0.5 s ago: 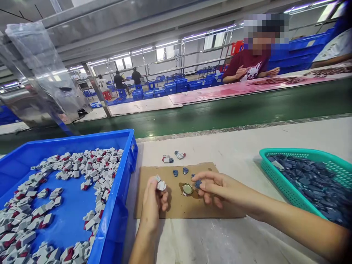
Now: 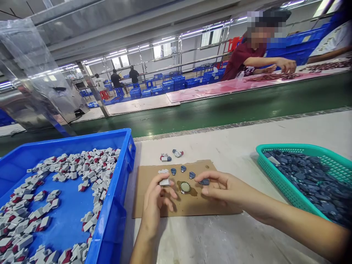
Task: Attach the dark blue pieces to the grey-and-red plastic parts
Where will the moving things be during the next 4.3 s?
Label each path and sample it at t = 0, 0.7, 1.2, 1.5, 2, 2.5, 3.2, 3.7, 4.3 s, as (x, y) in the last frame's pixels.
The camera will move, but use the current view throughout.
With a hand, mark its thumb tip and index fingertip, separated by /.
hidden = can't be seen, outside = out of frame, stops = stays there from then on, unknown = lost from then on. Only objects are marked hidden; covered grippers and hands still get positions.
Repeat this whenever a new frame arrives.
dark blue piece: (204, 182) (187, 179) (182, 187) (183, 186) (177, 171) (173, 178) (172, 180) (169, 178) (173, 179)
left hand: (163, 182)/(168, 175) (165, 179)/(153, 166) (166, 182)/(160, 176) (167, 182)/(161, 175) (168, 182)/(162, 178) (171, 185)/(164, 180) (173, 188)/(165, 182) (170, 186)/(165, 183) (173, 186)/(170, 182)
right hand: (199, 184)/(196, 181) (188, 179)/(181, 180) (186, 184)/(189, 186) (188, 183)/(189, 185) (179, 175)/(177, 172) (177, 180)/(172, 177) (174, 179)/(168, 178) (168, 190)/(163, 171) (168, 190)/(167, 173)

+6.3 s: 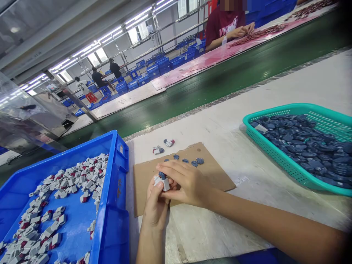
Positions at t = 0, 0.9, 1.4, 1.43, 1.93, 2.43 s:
dark blue piece: (162, 175) (171, 178) (169, 173) (169, 173) (160, 173) hidden
left hand: (163, 179)/(166, 176) (174, 187)/(163, 172) (171, 180)/(167, 167) (171, 179)/(167, 167) (157, 177)/(163, 179) (168, 181)/(162, 168)
right hand: (161, 189)/(157, 168) (162, 187)/(160, 168) (164, 183)/(163, 165) (164, 182)/(163, 165) (164, 188)/(156, 167) (166, 168)/(181, 178)

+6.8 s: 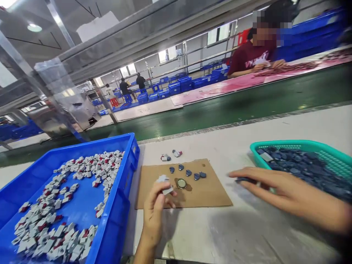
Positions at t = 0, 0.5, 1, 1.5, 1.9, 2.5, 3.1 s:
grey-and-red plastic part: (164, 184) (154, 172) (157, 174) (156, 173) (160, 178) (166, 182) (158, 178)
dark blue piece: (244, 180) (183, 181) (180, 183) (175, 171) (168, 170) (172, 178) (160, 170)
left hand: (162, 192)/(167, 184) (155, 174)/(141, 164) (159, 176)/(155, 169) (159, 176)/(155, 171) (165, 179)/(160, 174) (170, 185)/(164, 178) (161, 177)/(160, 175)
right hand: (239, 183)/(230, 177) (187, 180)/(180, 180) (187, 179)/(182, 182) (177, 172)/(174, 171) (170, 172)/(166, 170) (176, 178)/(171, 180) (159, 182)/(156, 165)

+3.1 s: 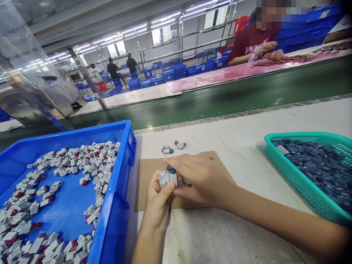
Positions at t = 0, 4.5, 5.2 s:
grey-and-red plastic part: (167, 179) (168, 209) (168, 204)
dark blue piece: (171, 169) (163, 186) (163, 186)
left hand: (173, 179)/(170, 175) (176, 211)/(162, 198) (175, 205)/(160, 190)

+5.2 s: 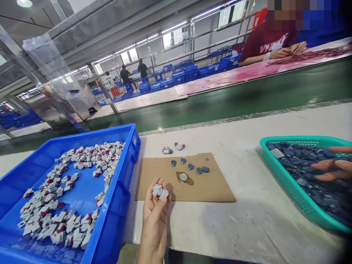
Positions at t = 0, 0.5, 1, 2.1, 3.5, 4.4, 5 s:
grey-and-red plastic part: (160, 192) (165, 196) (167, 199) (164, 194) (167, 200) (155, 197) (155, 196)
dark blue piece: hidden (221, 166) (183, 171) (174, 180) (172, 195) (157, 190) (157, 190)
left hand: (165, 193)/(155, 181) (171, 196)/(159, 184) (171, 198)/(167, 190) (168, 194)/(164, 188) (174, 200)/(168, 196) (157, 195)/(159, 188) (155, 194)/(156, 188)

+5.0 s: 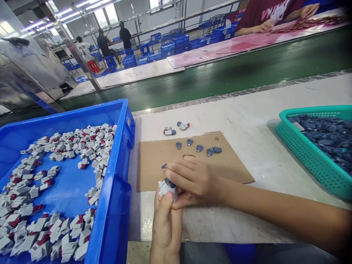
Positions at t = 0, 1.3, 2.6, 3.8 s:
grey-and-red plastic part: (167, 190) (169, 191) (183, 194) (203, 213)
dark blue piece: (170, 183) (175, 188) (192, 189) (211, 214)
left hand: (167, 187)/(167, 179) (170, 188)/(170, 179) (191, 193)/(185, 187) (190, 194)/(205, 208)
right hand: (167, 199)/(167, 177) (164, 199)/(159, 176) (189, 155)/(176, 163) (201, 156)/(188, 169)

